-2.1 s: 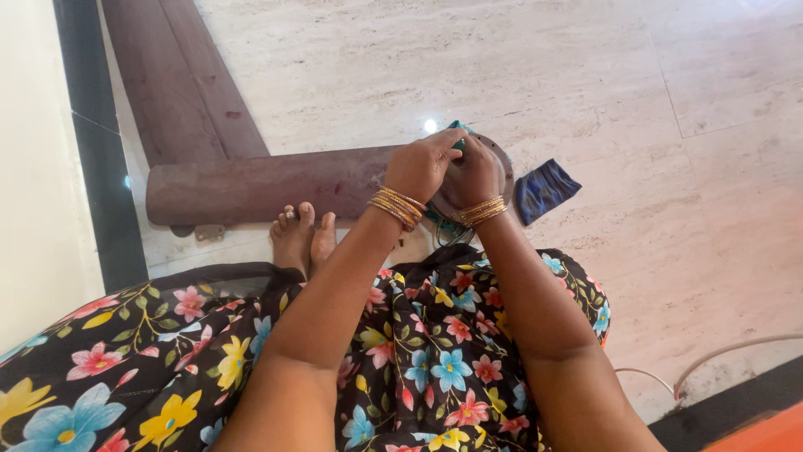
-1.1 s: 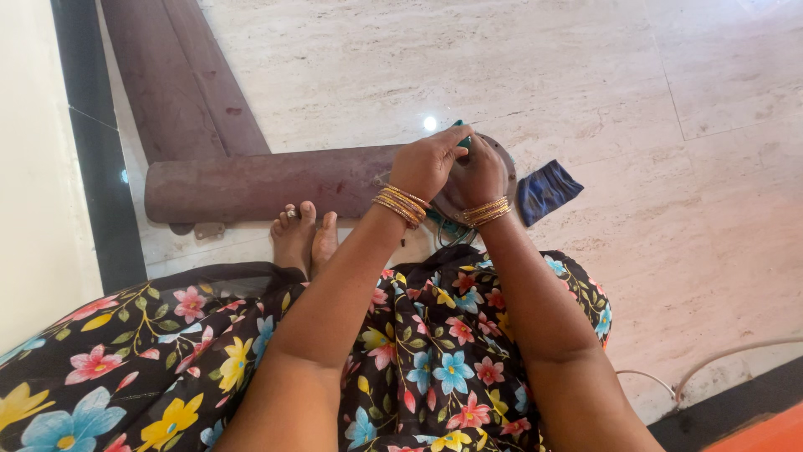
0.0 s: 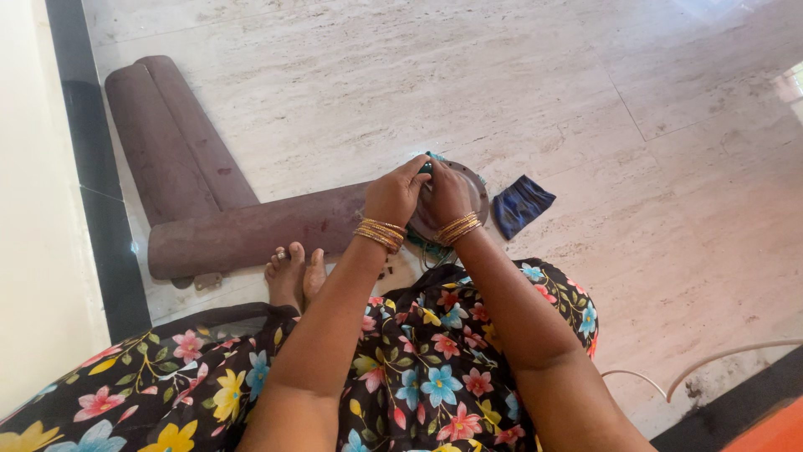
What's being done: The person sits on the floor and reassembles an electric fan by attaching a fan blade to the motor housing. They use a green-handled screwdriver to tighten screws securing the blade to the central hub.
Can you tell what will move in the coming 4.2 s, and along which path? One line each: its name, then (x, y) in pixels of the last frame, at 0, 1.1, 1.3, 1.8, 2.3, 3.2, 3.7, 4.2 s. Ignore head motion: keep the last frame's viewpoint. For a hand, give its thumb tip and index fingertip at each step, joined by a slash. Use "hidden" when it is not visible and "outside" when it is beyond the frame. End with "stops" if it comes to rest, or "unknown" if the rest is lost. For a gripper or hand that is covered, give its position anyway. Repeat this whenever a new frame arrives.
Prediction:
left hand: (430, 176)/(426, 155) (425, 174)/(421, 153) (413, 168)/(403, 152) (381, 169)/(376, 165) (405, 168)/(400, 158) (401, 169)/(396, 161) stops
right hand: (423, 180)/(427, 161) (423, 175)/(430, 163) (418, 164)/(432, 151) (419, 163)/(427, 143) (417, 155)/(432, 148) stops

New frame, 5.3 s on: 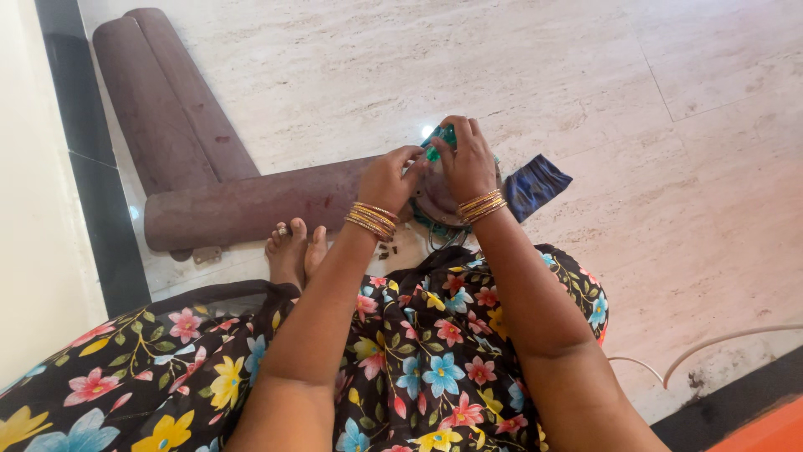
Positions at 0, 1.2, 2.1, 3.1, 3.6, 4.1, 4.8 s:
left hand: (428, 161)/(422, 150) (437, 152)/(437, 136) (440, 155)/(441, 132) (442, 154)/(436, 139) stops

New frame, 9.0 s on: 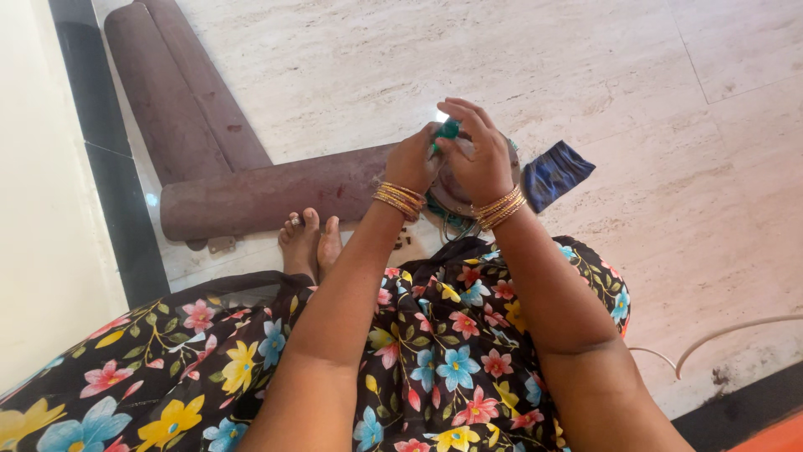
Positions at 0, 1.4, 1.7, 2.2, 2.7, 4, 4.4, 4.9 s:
green-handled screwdriver: (443, 136) (423, 125) (380, 116) (373, 127) (344, 114) (492, 153) stops
brown fan blade: (289, 193) (289, 193) (289, 193) (289, 193) (289, 193) (308, 189) (307, 189) (295, 180)
left hand: (446, 150)/(440, 127) (432, 135)/(422, 118) (392, 118)/(377, 105) (377, 116)/(362, 106) (334, 96)/(326, 99) (405, 198)/(407, 163) (408, 192)/(409, 166) (410, 167)/(411, 148)
right hand: (443, 141)/(444, 112) (446, 126)/(450, 105) (432, 148)/(433, 144) (404, 176)/(400, 171) (411, 227)/(398, 222) (495, 178)/(483, 187) stops

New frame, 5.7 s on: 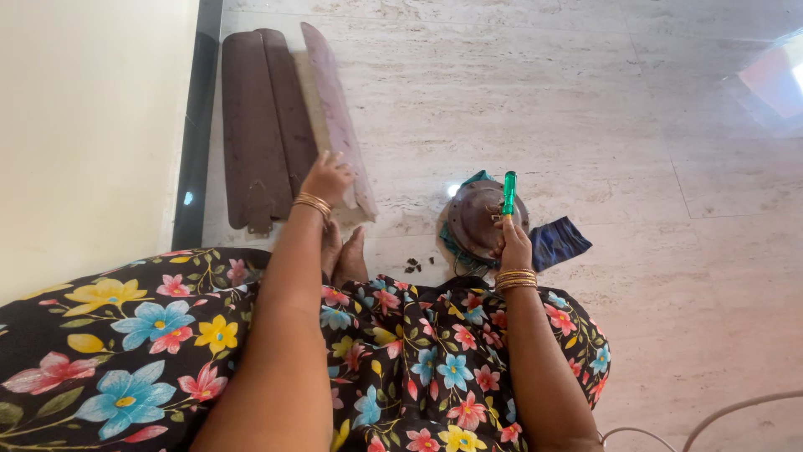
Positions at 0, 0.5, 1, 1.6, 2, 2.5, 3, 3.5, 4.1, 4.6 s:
green-handled screwdriver: (508, 205) (506, 207) (535, 217) (529, 227) (531, 221) (529, 235) (529, 231) (531, 215) (502, 207) (491, 207)
brown fan blade: (336, 119) (301, 124) stops
round brown fan motor housing: (487, 220) (487, 220) (487, 220) (487, 220) (487, 220) (487, 220) (487, 220) (487, 220) (469, 205) (467, 204)
teal cloth: (458, 249) (458, 249) (458, 249) (458, 249) (458, 249) (458, 249) (458, 249) (458, 249) (435, 227) (431, 218)
left hand: (347, 179)/(352, 175) (281, 185)/(283, 183) (304, 197)/(284, 188) (421, 231)/(414, 216) (439, 241)/(431, 239) (445, 239)/(434, 237) (436, 258)/(440, 254) (424, 245)/(423, 239) (429, 227)/(421, 221) (430, 238)/(411, 227)
right hand: (509, 220)/(497, 227) (508, 223)/(497, 230) (517, 225)/(512, 222) (516, 232)/(514, 231) (520, 233)/(515, 232) (522, 235)/(513, 242) (522, 235)/(517, 244) (525, 229)/(525, 236) (495, 227)/(493, 233) (481, 227)/(477, 231)

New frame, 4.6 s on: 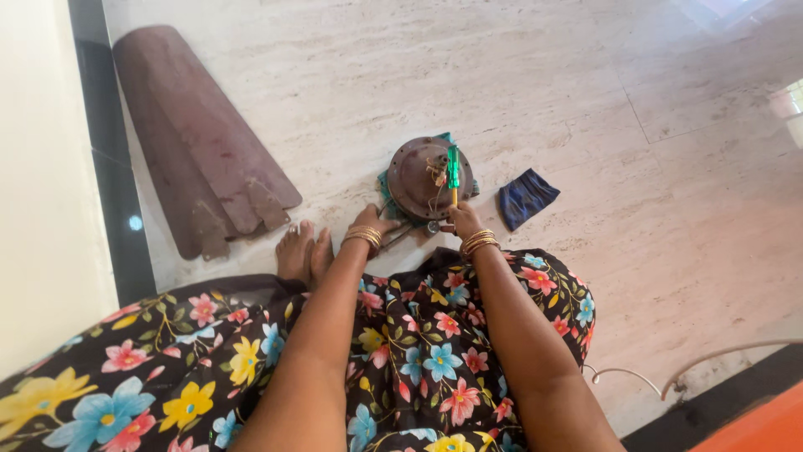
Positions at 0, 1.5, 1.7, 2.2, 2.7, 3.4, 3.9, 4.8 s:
green-handled screwdriver: (453, 178) (480, 201) stops
left hand: (396, 223)/(376, 214) (374, 239)/(366, 227) (370, 231)/(367, 228) (367, 228)/(367, 228) (369, 216)/(365, 223) (362, 220)/(355, 216) (360, 222)/(353, 218) (353, 206)/(350, 205)
right hand: (447, 201)/(444, 206) (442, 209)/(458, 203) (436, 208)/(453, 196) (442, 196)/(449, 182) (385, 244)/(381, 236) (377, 274)/(370, 270) (370, 265)/(360, 259) (446, 213)/(449, 197)

